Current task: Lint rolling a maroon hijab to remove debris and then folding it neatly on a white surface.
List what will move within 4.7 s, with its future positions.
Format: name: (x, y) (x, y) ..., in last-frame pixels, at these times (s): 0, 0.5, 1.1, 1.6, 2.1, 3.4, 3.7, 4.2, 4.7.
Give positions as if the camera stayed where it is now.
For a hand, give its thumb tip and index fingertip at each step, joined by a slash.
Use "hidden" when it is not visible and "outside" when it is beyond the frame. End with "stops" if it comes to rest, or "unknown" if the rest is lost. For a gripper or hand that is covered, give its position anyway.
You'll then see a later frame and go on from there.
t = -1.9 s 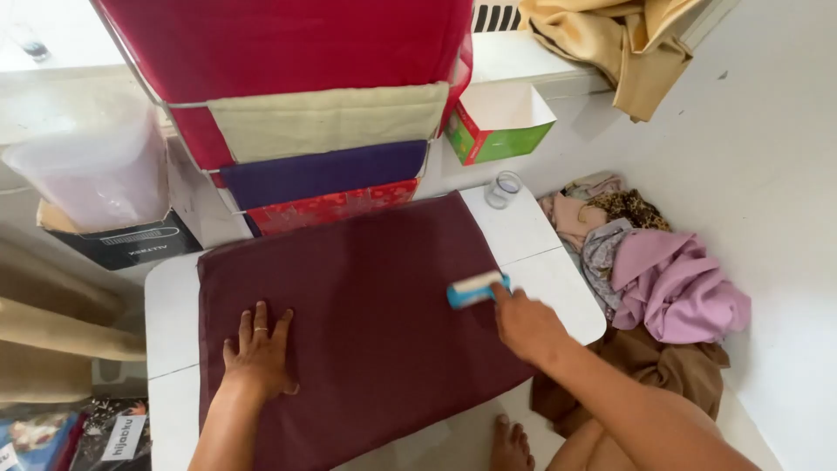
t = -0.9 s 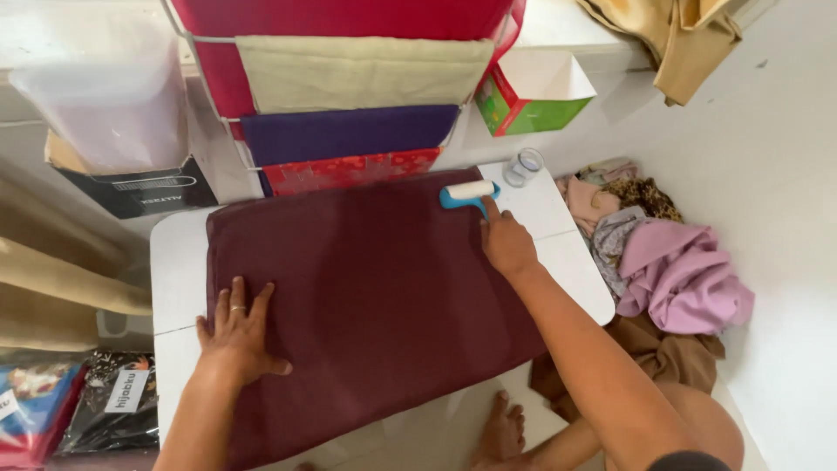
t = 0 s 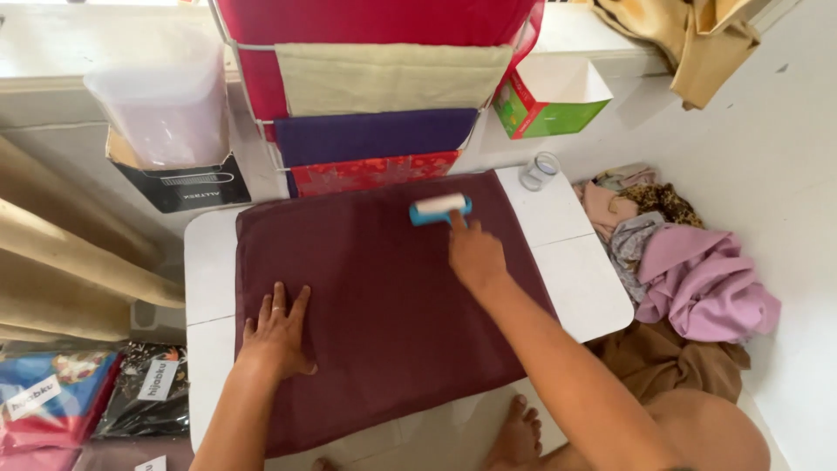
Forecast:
blue lint roller: (441, 209) (464, 289) (477, 330) (427, 319) (389, 213) (351, 233) (387, 371) (321, 269) (309, 253)
left hand: (310, 374)/(303, 290) (295, 370)/(288, 287) (292, 369)/(289, 285) (288, 369)/(290, 284) (291, 371)/(290, 288) (279, 346)/(288, 284) (268, 338)/(275, 282) (252, 338)/(258, 279) (243, 319)/(253, 275)
right hand: (456, 236)/(456, 214) (473, 323)/(479, 300) (498, 374)/(495, 336) (443, 353)/(446, 325) (397, 241)/(400, 216) (357, 269)/(362, 241) (396, 423)/(398, 387) (326, 301)/(331, 277) (310, 299)/(320, 264)

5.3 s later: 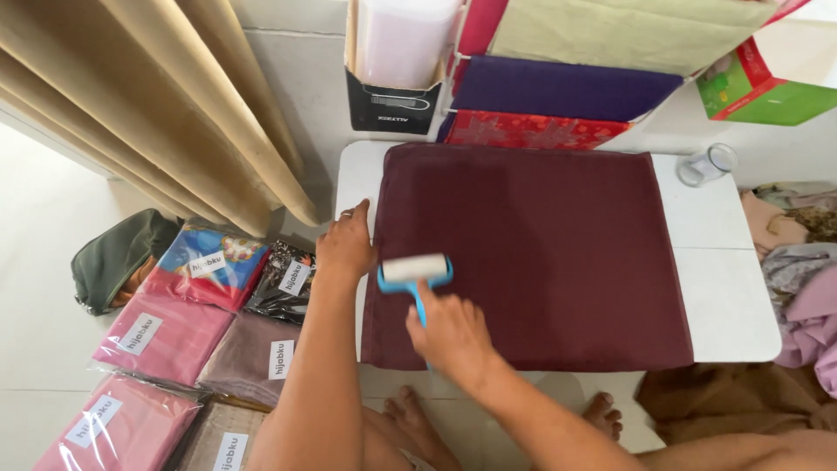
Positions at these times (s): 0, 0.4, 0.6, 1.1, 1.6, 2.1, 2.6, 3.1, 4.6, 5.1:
blue lint roller: (415, 273) (405, 144) (411, 191) (408, 208) (407, 293) (425, 338) (667, 350) (684, 345) (564, 213) (406, 176)
left hand: (365, 246)/(365, 204) (352, 238)/(353, 200) (352, 239)/(354, 200) (356, 233)/(363, 196) (367, 259)/(388, 234) (368, 342)/(385, 284) (361, 346)/(380, 286) (374, 329)/(376, 278) (392, 240)/(386, 206) (372, 224)/(381, 204)
right hand: (413, 315)/(421, 287) (403, 175)/(411, 151) (406, 232)/(417, 206) (401, 248)/(414, 221) (408, 338)/(409, 305) (475, 352)/(456, 343) (732, 369)/(703, 358) (742, 359)/(713, 349) (604, 219)/(585, 210) (440, 171)/(420, 165)

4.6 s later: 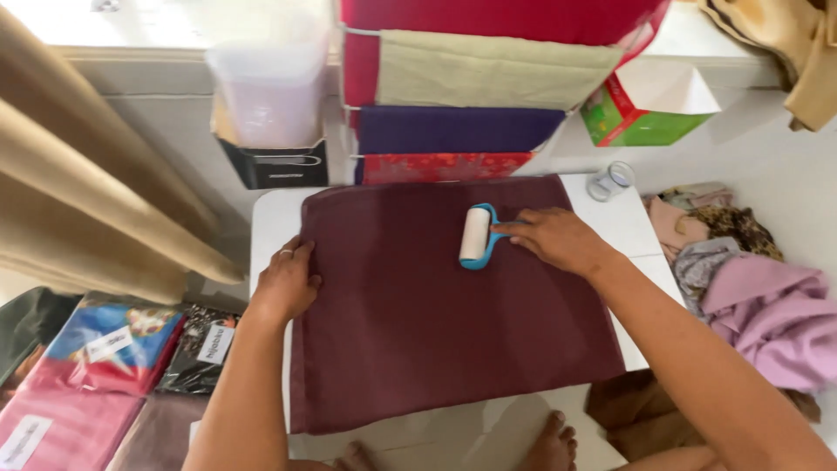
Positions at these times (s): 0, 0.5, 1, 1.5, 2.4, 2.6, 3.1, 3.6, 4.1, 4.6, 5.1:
blue lint roller: (479, 235) (321, 215) (400, 237) (585, 242) (323, 278) (390, 276) (583, 282) (452, 312) (324, 339) (540, 340) (560, 344)
left hand: (317, 281)/(309, 245) (291, 269)/(299, 246) (298, 299)/(309, 257) (298, 308)/(307, 258) (283, 297)/(299, 249) (289, 311)/(307, 263) (293, 310)/(309, 265) (287, 303)/(308, 270) (281, 318)/(304, 289) (289, 341)/(306, 289) (298, 309)/(307, 285)
right hand: (515, 237)/(499, 230) (355, 206)/(335, 201) (441, 239)/(420, 231) (627, 238)/(605, 236) (368, 279)/(345, 277) (433, 286)/(413, 281) (624, 287)/(605, 281) (488, 313)/(467, 310) (368, 343)/(344, 339) (587, 353)/(569, 347) (617, 352)/(578, 341)

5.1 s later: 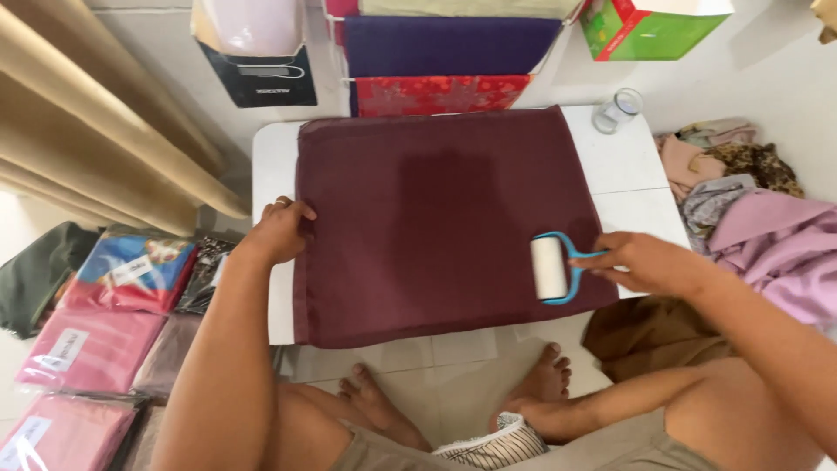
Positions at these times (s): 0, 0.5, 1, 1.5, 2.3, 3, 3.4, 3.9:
blue lint roller: (555, 268) (329, 301) (556, 90) (703, 13) stops
maroon hijab: (445, 225) (445, 225) (445, 225) (445, 225) (448, 245) (453, 241) (455, 258) (459, 274)
left hand: (302, 238)/(310, 217) (291, 237)/(308, 221) (328, 219)/(330, 180) (327, 203)/(330, 172) (315, 158)/(297, 149) (305, 157)/(307, 147) (292, 222)/(292, 209) (303, 302)/(312, 294)
right hand: (611, 274)/(573, 264) (363, 306)/(342, 302) (602, 151)/(605, 104) (675, 26)/outside (549, 143)/(577, 119) (574, 150)/(574, 143) (609, 206)/(598, 195) (615, 275)/(603, 267)

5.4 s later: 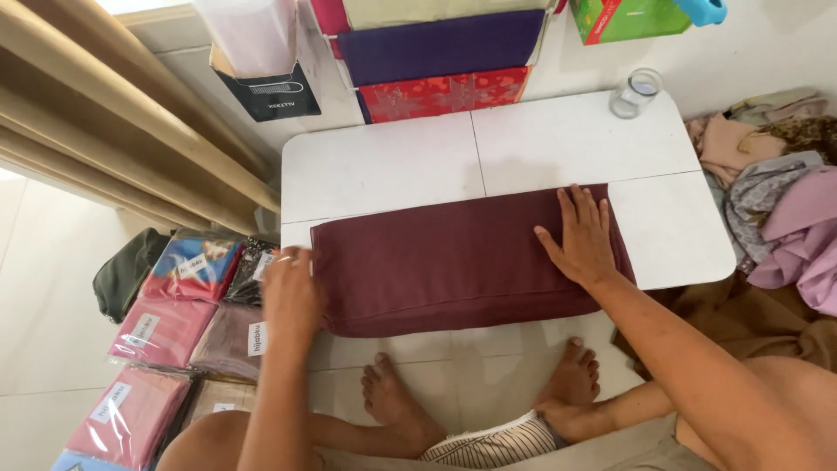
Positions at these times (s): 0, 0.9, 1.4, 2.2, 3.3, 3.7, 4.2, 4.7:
blue lint roller: (700, 9) (700, 9) (700, 9) (700, 9) (700, 9) outside (592, 155) (573, 135)
maroon hijab: (464, 262) (463, 240) (458, 208) stops
left hand: (314, 281)/(316, 258) (389, 209)/(368, 177) (388, 163)/(366, 134) (376, 183)/(359, 149) (358, 241)/(346, 208) (373, 226)/(365, 197) (353, 225)/(350, 195) (354, 229)/(349, 209)
right hand: (538, 228)/(560, 192) (527, 196)/(551, 156) (519, 144)/(544, 105) (529, 148)/(536, 110) outside outside (611, 167)/(619, 151) (598, 142)/(598, 133)

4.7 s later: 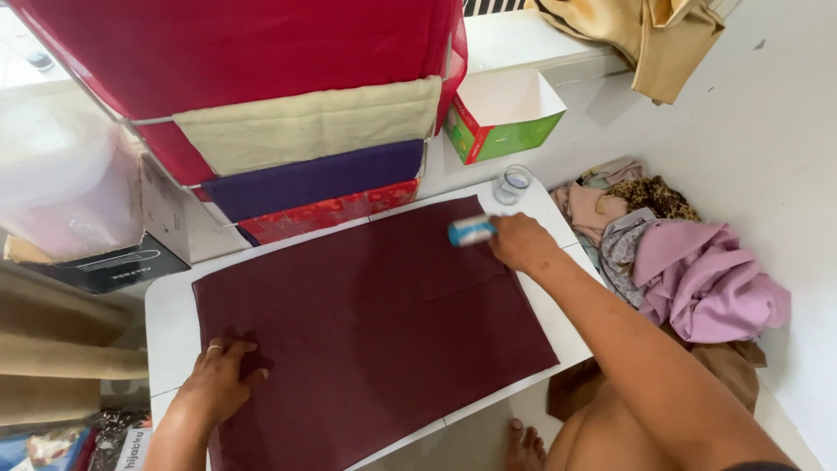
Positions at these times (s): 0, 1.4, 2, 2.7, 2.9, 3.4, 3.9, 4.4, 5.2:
blue lint roller: (472, 232) (519, 333) (437, 358) (486, 354) (553, 328) (425, 390) (308, 432) (242, 465) (311, 368)
left hand: (259, 374)/(250, 348) (267, 387)/(253, 355) (268, 421)/(256, 356) (263, 435)/(257, 362) (264, 438)/(260, 361) (261, 411)/(257, 362) (236, 406)/(219, 363) (238, 399)/(224, 362) (217, 403)/(216, 368)
right hand: (497, 239)/(494, 229) (553, 335)/(540, 321) (485, 355)/(459, 345) (535, 348)/(505, 338) (601, 322)/(571, 311) (474, 382)/(448, 376) (361, 431)/(337, 423) (297, 455)/(265, 457) (350, 359)/(331, 354)

